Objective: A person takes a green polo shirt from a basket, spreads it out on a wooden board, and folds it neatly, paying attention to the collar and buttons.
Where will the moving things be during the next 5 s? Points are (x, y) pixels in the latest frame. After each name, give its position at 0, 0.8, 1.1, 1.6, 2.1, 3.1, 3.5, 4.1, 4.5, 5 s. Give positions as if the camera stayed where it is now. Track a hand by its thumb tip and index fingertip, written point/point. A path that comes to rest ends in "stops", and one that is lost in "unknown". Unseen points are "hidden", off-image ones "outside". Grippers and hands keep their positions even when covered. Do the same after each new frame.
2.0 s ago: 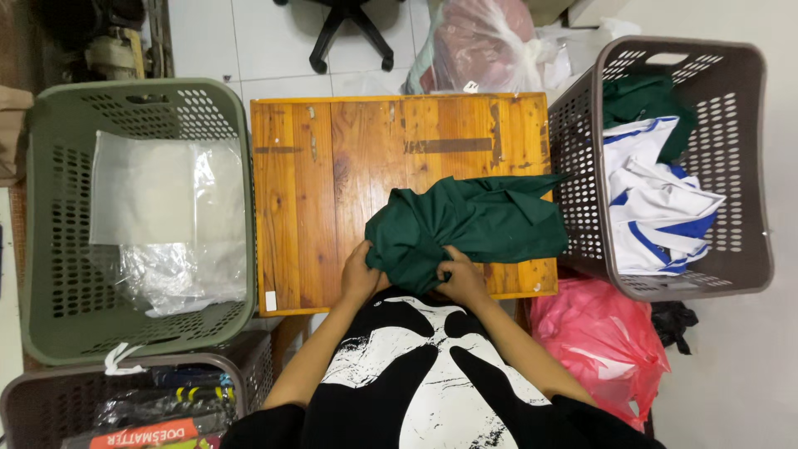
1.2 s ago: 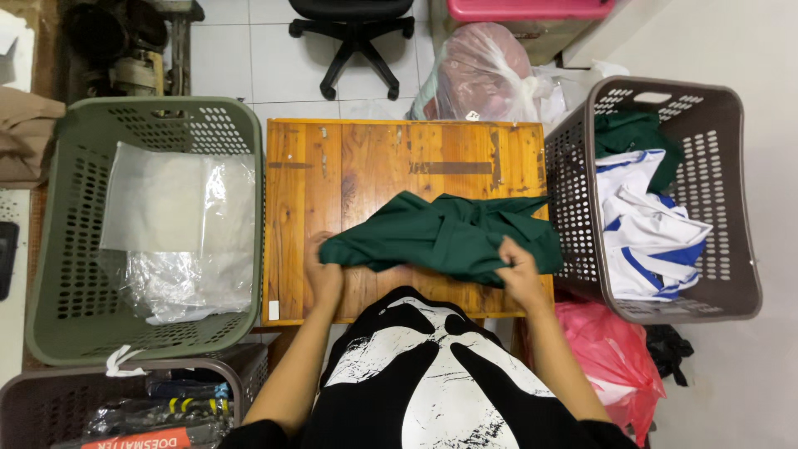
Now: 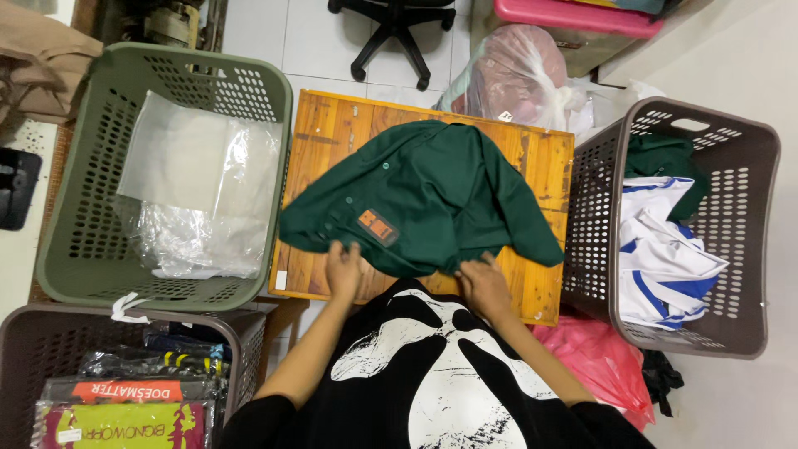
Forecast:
green polo shirt: (421, 200) (415, 199) (409, 204) (386, 253) (384, 241) (426, 206) (435, 199) (433, 188) (431, 184) (437, 166)
left hand: (356, 246)/(352, 250) (346, 256)/(338, 245) (305, 260)/(290, 241) (274, 295)/(250, 287) (264, 228)/(202, 192) (364, 228)/(367, 214) (335, 90)/(327, 107) (382, 185)/(377, 163) (386, 181)/(377, 154) (389, 162)/(377, 137)
right hand: (456, 274)/(463, 277) (427, 267)/(425, 258) (507, 254)/(526, 236) (546, 313)/(539, 313) (567, 256)/(568, 248) (510, 260)/(521, 261) (515, 281)/(524, 284) (511, 264)/(517, 269) (564, 190)/(590, 179) (590, 116)/(611, 91)

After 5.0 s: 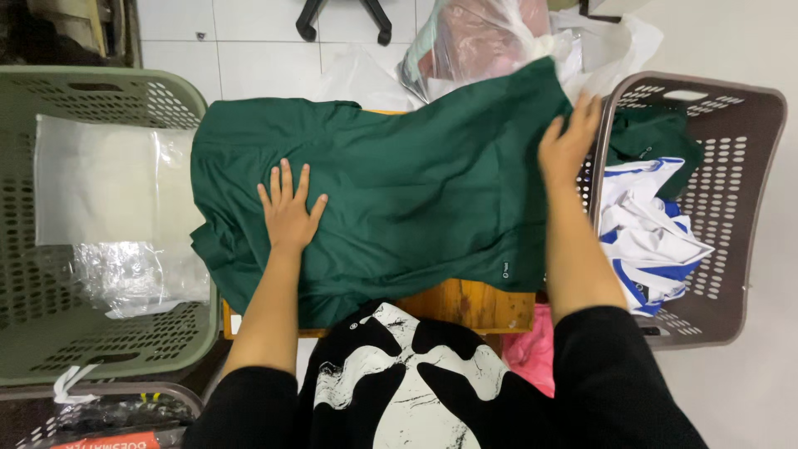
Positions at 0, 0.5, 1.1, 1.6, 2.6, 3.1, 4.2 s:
green polo shirt: (380, 200) (364, 200) (371, 222) (360, 248) (378, 231) (369, 231) (358, 227)
left hand: (324, 198)/(306, 167) (330, 258)/(316, 236) (268, 319)/(259, 327) (213, 397)/(207, 396) (298, 231)/(278, 207) (268, 276)/(250, 249) (261, 317)/(243, 294)
right hand: (559, 121)/(584, 93) (482, 291)/(487, 267) (484, 331)/(485, 322) (463, 378)/(459, 355) (502, 220)/(524, 195) (458, 295)/(473, 268) (521, 311)/(538, 297)

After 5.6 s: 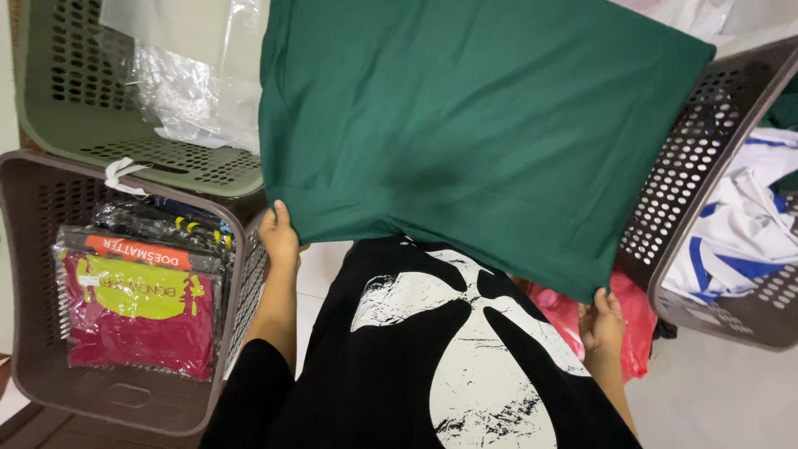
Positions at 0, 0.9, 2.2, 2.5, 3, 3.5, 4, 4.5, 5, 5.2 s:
green polo shirt: (461, 118) (471, 111) (481, 82) (491, 83) (487, 83) (480, 81) (476, 84) (488, 91) (496, 86) (485, 84)
left hand: (281, 199)/(295, 204) (261, 161)/(273, 180) (301, 17)/(273, 17) (405, 161)/(407, 117) (407, 61)/(408, 44) (404, 152)/(399, 133) (380, 161)/(358, 129) (373, 163)/(346, 131) (359, 157)/(335, 125) (360, 156)/(337, 123)
right hand: (601, 284)/(602, 288) (646, 273)/(651, 275) (663, 178)/(688, 167) (584, 207)/(614, 186) (564, 213)/(589, 191) (597, 233)/(636, 242) (618, 229)/(620, 229) (634, 248)/(636, 244) (644, 229)/(632, 229) (637, 245)/(639, 241)

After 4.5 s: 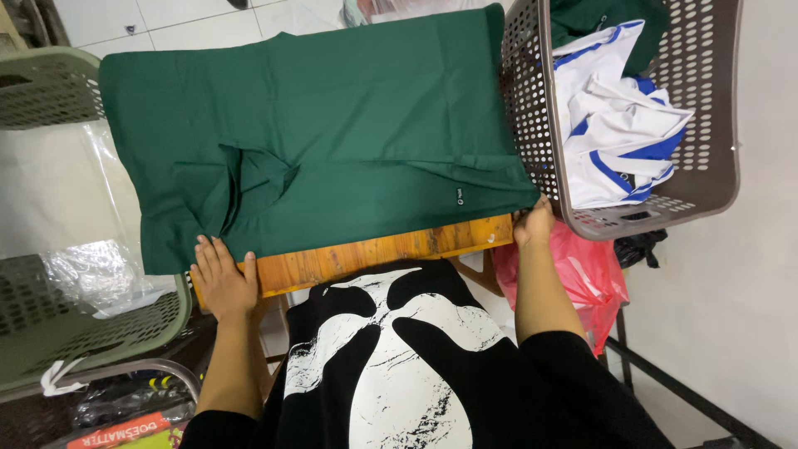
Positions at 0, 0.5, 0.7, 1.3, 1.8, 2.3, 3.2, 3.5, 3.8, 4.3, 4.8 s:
green polo shirt: (318, 143) (313, 140) (311, 140) (304, 142) (305, 147) (304, 147) (303, 146) (304, 142) (297, 149) (304, 155) (294, 160)
left hand: (250, 254)/(216, 240) (238, 255)/(206, 240) (238, 254)/(206, 238) (238, 254)/(206, 240) (239, 256)/(206, 241) (239, 256)/(207, 242) (239, 257)/(205, 242) (238, 257)/(207, 240) (258, 256)/(233, 232) (261, 270)/(236, 253) (234, 277)/(200, 264)
right hand: (537, 193)/(536, 189) (510, 182)/(510, 183) (533, 191)/(535, 186) (489, 166)/(501, 160) (502, 137)/(500, 139) (499, 157)/(501, 150) (499, 135)/(503, 135) (500, 129)/(504, 102) (433, 192)/(445, 160) (466, 200)/(481, 168) (432, 218)/(439, 185)

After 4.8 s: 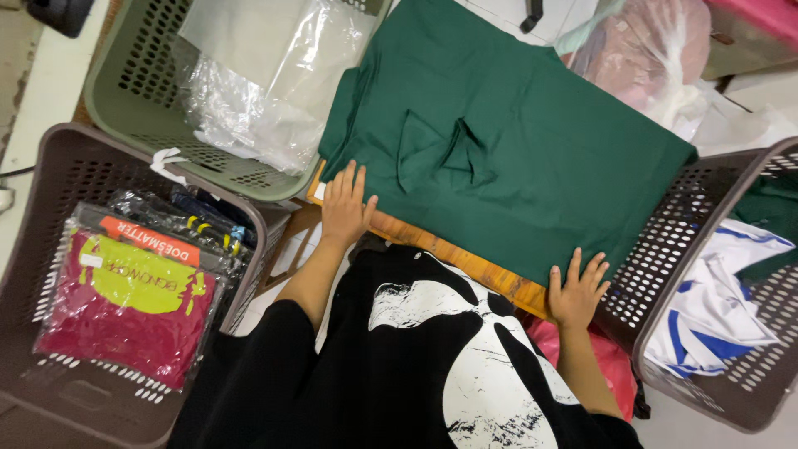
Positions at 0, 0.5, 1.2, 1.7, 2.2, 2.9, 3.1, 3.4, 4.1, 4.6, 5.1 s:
green polo shirt: (499, 150) (496, 152) (494, 140) (502, 138) (507, 152) (512, 153) (514, 154) (517, 153) (520, 153) (516, 153) (511, 151)
left hand: (376, 198)/(362, 168) (373, 202)/(359, 182) (389, 190)/(390, 161) (392, 189)/(398, 160) (411, 177)/(398, 172) (384, 182)/(383, 175) (422, 190)/(431, 161) (446, 181)/(456, 153) (451, 155)/(453, 128) (444, 186)/(444, 147) (429, 168)/(427, 134)
right hand: (554, 271)/(578, 250) (530, 229)/(543, 212) (515, 135)/(521, 139) (470, 162)/(467, 154) (451, 224)/(457, 202) (440, 244)/(442, 229) (458, 228)/(464, 204) (500, 213)/(508, 196) (513, 189)/(521, 177) (457, 215)/(477, 181) (524, 251)/(557, 229)

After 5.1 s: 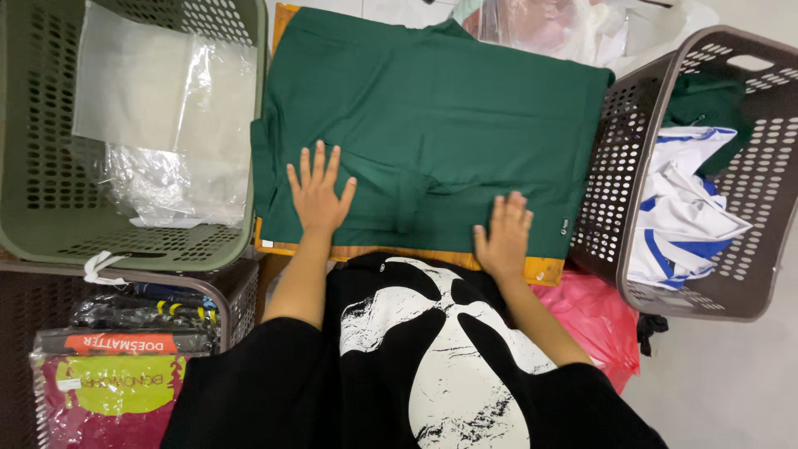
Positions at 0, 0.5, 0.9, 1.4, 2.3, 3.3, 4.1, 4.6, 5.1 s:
green polo shirt: (426, 137) (424, 148) (423, 146) (431, 154) (424, 163) (417, 149) (420, 144) (414, 128) (419, 140)
left hand: (353, 182)/(338, 149) (346, 194)/(329, 163) (351, 204)/(344, 175) (376, 218)/(369, 187) (340, 228)/(324, 199) (323, 213)/(308, 183) (377, 105)/(376, 91) (403, 32)/(409, 19) (361, 54)/(368, 49)
right hand: (477, 227)/(499, 196) (499, 247)/(525, 221) (495, 238)/(519, 210) (506, 240)/(526, 215) (493, 255)/(514, 228) (505, 241)/(519, 215) (530, 129)/(539, 131) (563, 69)/(572, 51) (610, 94)/(598, 81)

